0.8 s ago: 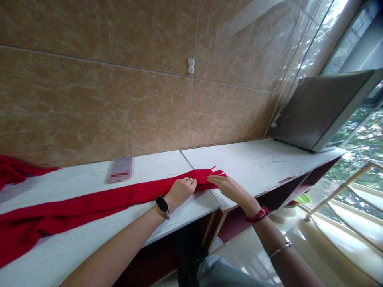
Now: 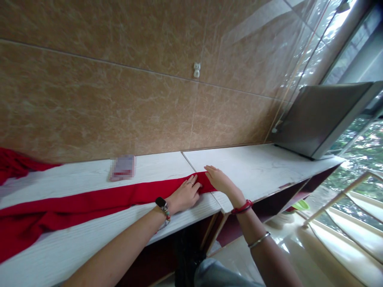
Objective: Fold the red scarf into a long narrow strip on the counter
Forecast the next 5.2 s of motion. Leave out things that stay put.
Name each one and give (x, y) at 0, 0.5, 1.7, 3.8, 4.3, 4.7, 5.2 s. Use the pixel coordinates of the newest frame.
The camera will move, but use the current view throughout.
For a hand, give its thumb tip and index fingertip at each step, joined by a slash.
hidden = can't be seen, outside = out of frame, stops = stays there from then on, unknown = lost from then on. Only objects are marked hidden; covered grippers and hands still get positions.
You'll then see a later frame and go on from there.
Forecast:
red fringed scarf: (108, 200) (110, 199) (108, 200) (127, 202) (125, 202) stops
left hand: (197, 193)/(201, 186) (199, 194)/(198, 181) (193, 190)/(189, 174) outside outside outside unknown
right hand: (207, 174)/(202, 169) (207, 175)/(204, 167) (204, 175)/(197, 174) (92, 219)/(85, 211) (96, 214)/(88, 211) stops

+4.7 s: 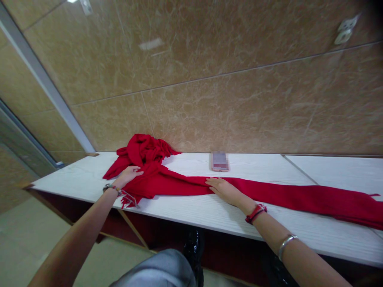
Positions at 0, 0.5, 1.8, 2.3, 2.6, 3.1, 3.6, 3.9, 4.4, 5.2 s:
red fringed scarf: (227, 186) (227, 186) (220, 183) (219, 182) (219, 182) (219, 183) (219, 182) (220, 182) (220, 184) (220, 187)
right hand: (209, 187)/(203, 183) (210, 188)/(204, 184) (307, 192)/(295, 177) (324, 192)/(310, 181) (326, 188)/(312, 178) (314, 197)/(291, 187) (321, 201)/(296, 191) (318, 201)/(294, 192) (317, 194)/(291, 181) (326, 200)/(293, 189)

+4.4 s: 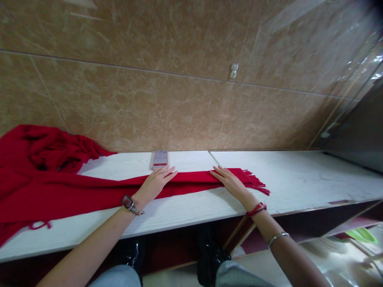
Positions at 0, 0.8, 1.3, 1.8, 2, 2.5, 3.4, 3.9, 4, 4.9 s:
left hand: (163, 181)/(177, 175) (160, 197)/(178, 195) (169, 200)/(179, 192) (158, 196)/(164, 189) (146, 194)/(152, 192) (148, 200)/(156, 200) (154, 205)/(161, 191) (151, 197)/(156, 185) stops
right hand: (223, 180)/(210, 173) (227, 183)/(211, 179) (191, 195)/(184, 184) (183, 194)/(176, 189) (183, 194)/(174, 191) (185, 195)/(176, 193) (170, 205)/(166, 190) (161, 196)/(160, 183) (168, 196)/(166, 184) (225, 169)/(224, 164)

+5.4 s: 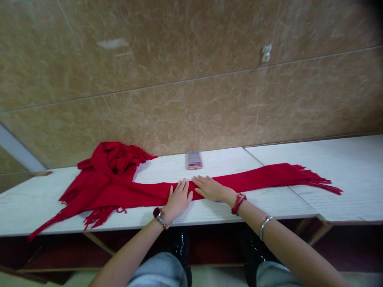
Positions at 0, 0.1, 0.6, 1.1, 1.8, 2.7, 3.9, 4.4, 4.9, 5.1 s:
left hand: (191, 193)/(188, 182) (190, 194)/(187, 183) (158, 198)/(163, 188) (137, 188)/(142, 186) (131, 201)/(139, 199) (161, 197)/(161, 188) (170, 194)/(171, 184) (168, 191)/(171, 183) (181, 187)/(170, 183) (187, 188)/(180, 181)
right hand: (194, 190)/(189, 182) (195, 190)/(191, 181) (182, 196)/(176, 187) (176, 195)/(171, 195) (177, 197)/(167, 196) (179, 201)/(170, 196) (198, 193)/(195, 183) (250, 182)/(244, 179) (278, 173)/(270, 169) (252, 167)/(248, 161)

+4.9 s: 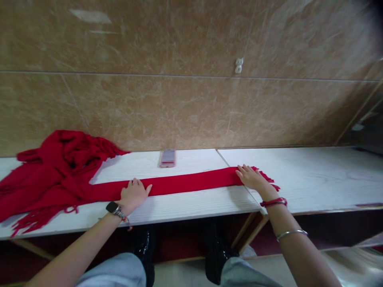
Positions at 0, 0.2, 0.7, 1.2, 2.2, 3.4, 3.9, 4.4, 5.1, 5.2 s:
left hand: (150, 185)/(139, 181) (156, 187)/(150, 179) (142, 193)/(142, 184) (126, 195)/(130, 186) (142, 197)/(145, 187) (148, 194)/(156, 187) (142, 191)/(160, 184) (148, 188)/(160, 184) (176, 177)/(177, 175) (180, 177)/(180, 175)
right hand: (240, 175)/(235, 171) (219, 169)/(218, 163) (157, 186)/(157, 178) (146, 193)/(147, 182) (160, 190)/(158, 181) (182, 190)/(170, 187) (183, 187)/(170, 181) (184, 184)/(183, 186) (192, 187)/(189, 186) (194, 186)/(192, 186)

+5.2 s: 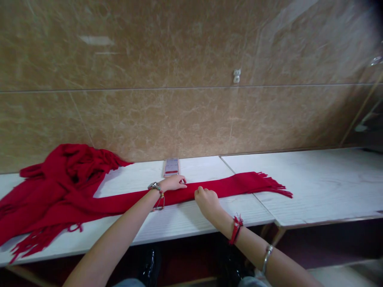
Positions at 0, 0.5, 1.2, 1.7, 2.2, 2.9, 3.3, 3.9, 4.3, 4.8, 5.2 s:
red fringed scarf: (172, 195) (170, 196) (170, 194) (170, 187) (178, 187) (174, 189) (170, 192) (170, 192) (171, 191) (170, 191) (173, 195)
left hand: (186, 187)/(186, 185) (201, 185)/(201, 184) (209, 174)/(207, 177) (244, 154)/(244, 157) (258, 166)/(256, 168) (222, 180)/(231, 173) (231, 190)/(245, 180) (260, 192)/(250, 175) (256, 191)/(249, 177) (250, 197)/(242, 179) unknown
right hand: (202, 197)/(199, 197) (216, 195)/(213, 195) (216, 188)/(212, 188) (257, 166)/(248, 159) (274, 179)/(262, 171) (272, 182)/(257, 173) (276, 184)/(261, 172) (270, 187)/(253, 176) (254, 177)/(247, 170) (252, 176)/(248, 168) (204, 177)/(199, 169)

